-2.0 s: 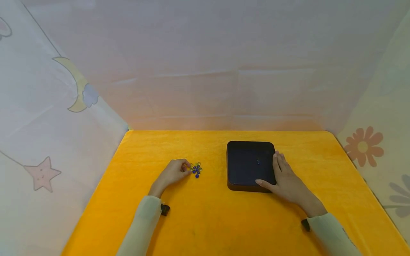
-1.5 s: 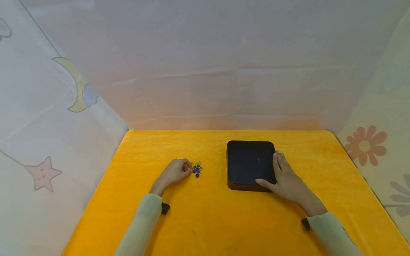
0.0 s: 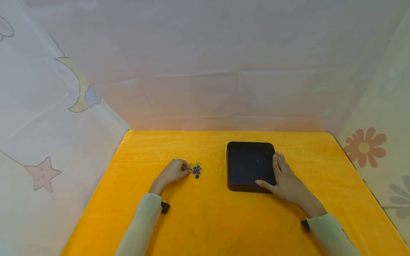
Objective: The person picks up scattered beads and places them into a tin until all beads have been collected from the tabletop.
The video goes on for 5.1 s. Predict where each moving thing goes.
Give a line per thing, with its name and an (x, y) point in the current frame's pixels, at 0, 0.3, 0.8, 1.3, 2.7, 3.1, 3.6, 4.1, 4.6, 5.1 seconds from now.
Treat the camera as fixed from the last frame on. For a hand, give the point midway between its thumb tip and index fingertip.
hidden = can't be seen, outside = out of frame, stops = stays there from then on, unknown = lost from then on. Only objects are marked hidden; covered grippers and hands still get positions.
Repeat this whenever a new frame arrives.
clear yellow-green bead: (191, 171) (190, 171) (190, 171) (189, 166) (201, 155) (205, 154) (211, 153) (216, 151) (220, 151) (225, 151)
left hand: (195, 173) (195, 172) (194, 172) (194, 168) (205, 158) (210, 156) (215, 155) (220, 154) (224, 153) (229, 153)

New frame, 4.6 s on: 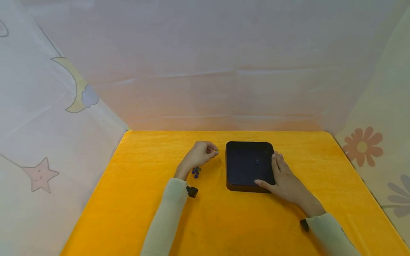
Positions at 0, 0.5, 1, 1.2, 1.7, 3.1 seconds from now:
clear yellow-green bead: (218, 151) (223, 151) (227, 151) (230, 151) (234, 149) (246, 147)
left hand: (223, 153) (227, 153) (231, 152) (233, 152) (238, 151) (251, 149)

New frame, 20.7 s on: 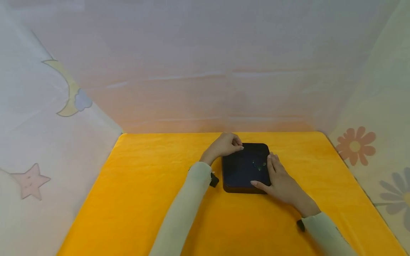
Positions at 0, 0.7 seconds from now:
left hand: (248, 148) (222, 153)

